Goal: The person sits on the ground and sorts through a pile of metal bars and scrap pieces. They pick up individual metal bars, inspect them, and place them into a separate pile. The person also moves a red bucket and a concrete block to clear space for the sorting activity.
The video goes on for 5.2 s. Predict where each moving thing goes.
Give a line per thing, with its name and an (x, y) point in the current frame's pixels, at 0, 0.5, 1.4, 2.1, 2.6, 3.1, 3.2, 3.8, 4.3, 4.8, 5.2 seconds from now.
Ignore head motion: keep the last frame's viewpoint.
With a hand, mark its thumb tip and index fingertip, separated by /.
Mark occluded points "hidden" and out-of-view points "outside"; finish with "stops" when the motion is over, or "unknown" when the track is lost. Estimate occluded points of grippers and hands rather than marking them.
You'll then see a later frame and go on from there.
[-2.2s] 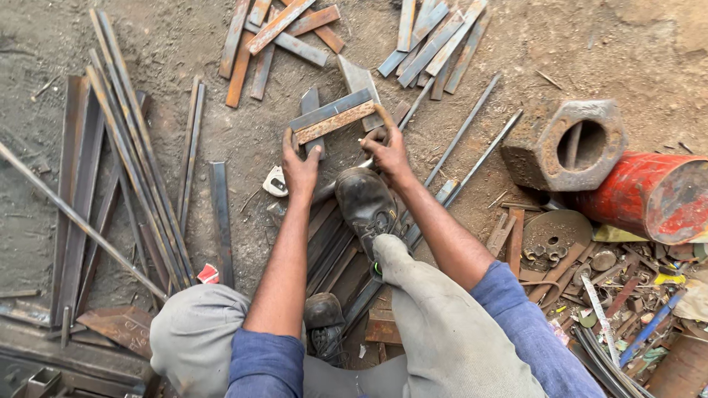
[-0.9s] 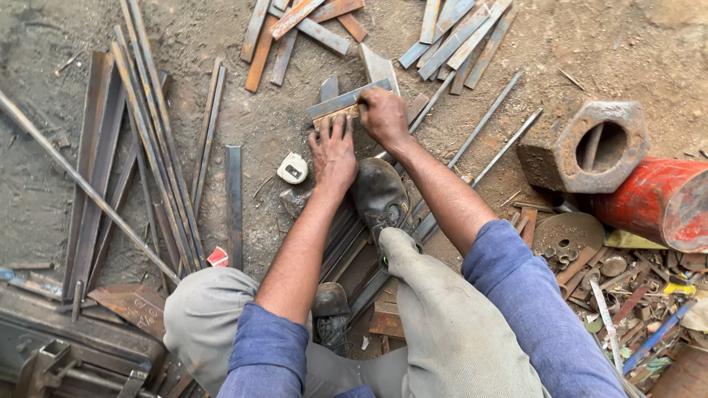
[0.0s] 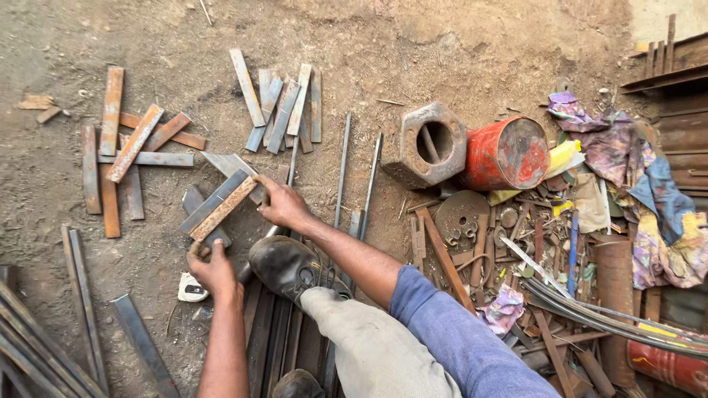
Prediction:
pale rust-speckled flat metal bar: (223, 209) (257, 160) (284, 109) stops
reddish-brown flat metal bar: (135, 143) (135, 143) (134, 130) (119, 157) (204, 225) (202, 222) (203, 221) (208, 223) (214, 222) stops
left hand: (220, 241)/(204, 241) (248, 237)/(212, 229) (139, 178)/(101, 160) (117, 201)/(114, 190) (179, 256)/(178, 244) (181, 256)/(180, 246) (182, 254)/(178, 245) (187, 258)/(183, 263) (192, 256)/(187, 254) (201, 254)/(191, 250) (202, 256)/(191, 251)
right hand: (269, 209)/(258, 175) (275, 174)/(281, 149) (252, 308)/(235, 305) (250, 310)/(235, 309) (228, 246)/(222, 236) (225, 248)/(221, 240) (226, 248)/(222, 240) (241, 233)/(239, 188) (253, 231)/(247, 190) (257, 232)/(257, 190) (259, 233)/(255, 190)

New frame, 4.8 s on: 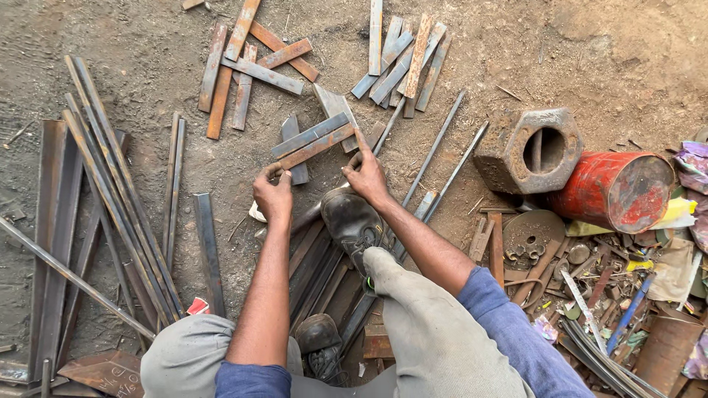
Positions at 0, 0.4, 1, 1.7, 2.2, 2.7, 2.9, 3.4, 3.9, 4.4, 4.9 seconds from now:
reddish-brown flat metal bar: (316, 147) (316, 147) (318, 146) (315, 148) (319, 145) (316, 153) (329, 135) (387, 68) stops
blue-gray rust-patched flat metal bar: (244, 87) (244, 87) (244, 87) (244, 87) (244, 87) (244, 87) (244, 87) (244, 87) (244, 87) (246, 100) (313, 144)
left hand: (288, 174)/(280, 166) (288, 175)/(279, 167) (296, 174)/(281, 163) (310, 184)/(307, 151) (318, 182)/(304, 152) (295, 181)/(280, 173) (311, 169)/(296, 160) (287, 149)/(275, 142) (262, 134)/(241, 119) (252, 126)/(246, 126) (287, 166)/(289, 158)
right hand: (346, 171)/(360, 129) (347, 172)/(359, 129) (353, 157)/(361, 124) (324, 137)/(324, 135) (361, 154)/(353, 152) (353, 166)/(354, 132) (371, 143)/(375, 109) (317, 193)/(309, 178) (318, 212)/(308, 202) stops

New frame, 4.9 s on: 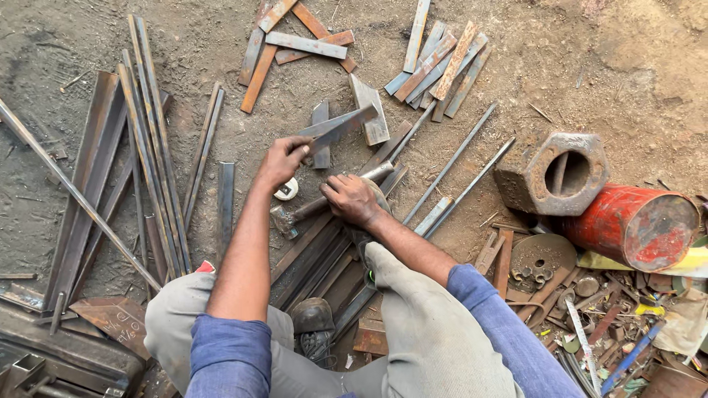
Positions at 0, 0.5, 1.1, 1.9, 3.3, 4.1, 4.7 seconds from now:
left hand: (306, 148)/(310, 140) (304, 153)/(293, 144) (306, 146)/(300, 141) (305, 149)/(302, 145) (304, 148)/(296, 141) (331, 164)/(336, 140) (335, 155)/(326, 135)
right hand: (330, 196)/(325, 189) (331, 194)/(326, 186) (332, 193)/(327, 185) (367, 156)/(384, 125) (371, 143)/(376, 128) (348, 128)/(349, 125) (379, 152)/(384, 125)

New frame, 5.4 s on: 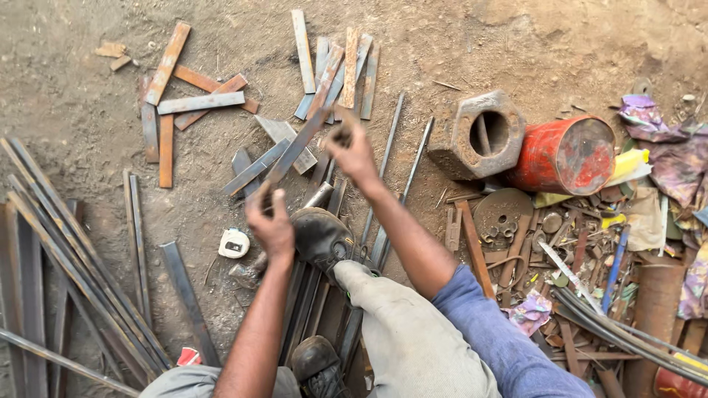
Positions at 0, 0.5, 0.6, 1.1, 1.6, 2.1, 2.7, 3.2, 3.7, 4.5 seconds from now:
blue-gray rust-patched flat metal bar: (299, 145) (380, 95) stops
orange rusty flat metal bar: (166, 150) (166, 150) (166, 150) (166, 150) (196, 133) (194, 137) (203, 138) (219, 137) (296, 160) (306, 182)
left hand: (279, 192)/(267, 185) (275, 174)/(264, 163) (258, 173)/(248, 165) (233, 165)/(205, 158) (240, 164)/(211, 152) (230, 173)/(205, 158) (221, 169)/(190, 159) (231, 168)/(222, 158) (273, 182)/(270, 167) (286, 204)/(270, 197)
right hand: (329, 143)/(342, 107) (297, 212)/(285, 189) (299, 214)/(286, 193) (304, 206)/(290, 198) (305, 209)/(291, 196) (305, 212)/(290, 198) (305, 211)/(293, 200) (308, 212)/(296, 199) (311, 222)/(302, 212) (313, 219)/(306, 210)

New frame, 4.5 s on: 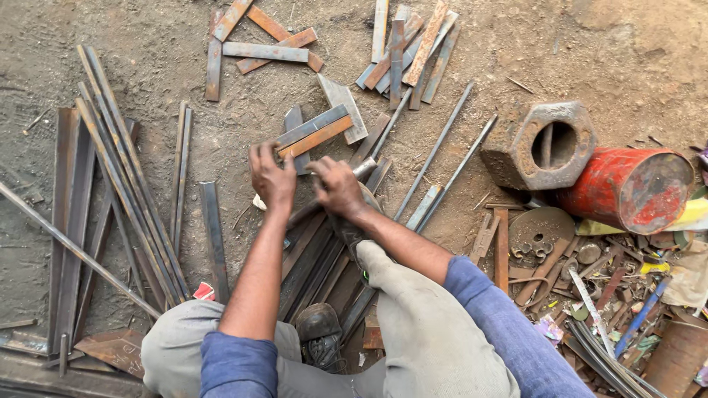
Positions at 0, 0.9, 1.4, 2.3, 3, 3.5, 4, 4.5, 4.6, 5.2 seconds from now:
orange rusty flat metal bar: (315, 137) (327, 142) (325, 141) (331, 140) (326, 145) (417, 50) stops
gray-brown flat metal bar: (214, 63) (214, 63) (214, 63) (214, 63) (214, 63) (214, 63) (223, 57) (224, 50) (227, 53) (328, 123)
left hand: (292, 156)/(276, 145) (305, 168)/(290, 160) (307, 167)/(280, 151) (323, 180)/(317, 148) (307, 169)/(292, 165) (343, 152)/(330, 139) (255, 109)/(228, 91) (247, 107)/(239, 99) (252, 104)/(246, 99) (316, 161)/(317, 151)
right hand: (316, 177)/(309, 166) (358, 155)/(367, 122) (355, 142)/(355, 131) (353, 155)/(352, 155) (361, 158)/(364, 122) (372, 131)/(375, 126) (327, 205)/(318, 197) (330, 209)/(318, 200) (328, 203)/(319, 199) (377, 147)/(386, 113)

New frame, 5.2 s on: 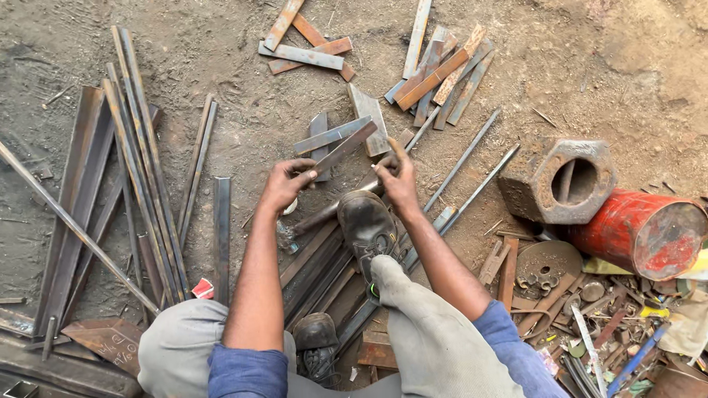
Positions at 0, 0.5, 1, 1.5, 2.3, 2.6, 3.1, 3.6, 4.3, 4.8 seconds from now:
gray-brown flat metal bar: (344, 148) (335, 148) (334, 148) (336, 148) (328, 147) (339, 145) (336, 146) (414, 105) (449, 90) (449, 90)
left hand: (314, 173)/(316, 163) (300, 167)/(289, 157) (297, 166)/(291, 159) (298, 168)/(292, 159) (322, 176)/(328, 152) (327, 175)/(330, 152) (313, 169)/(296, 160) (363, 155)/(338, 134) (295, 72)/(278, 42) (278, 80)/(266, 49)
right hand: (377, 167)/(388, 136) (369, 168)/(380, 130) (367, 171)/(378, 132) (369, 170)/(381, 133) (342, 140)/(342, 139) (362, 165)/(360, 164) (376, 157)/(376, 129) (426, 117)/(460, 87) (328, 213)/(322, 202) (319, 227)/(319, 219)

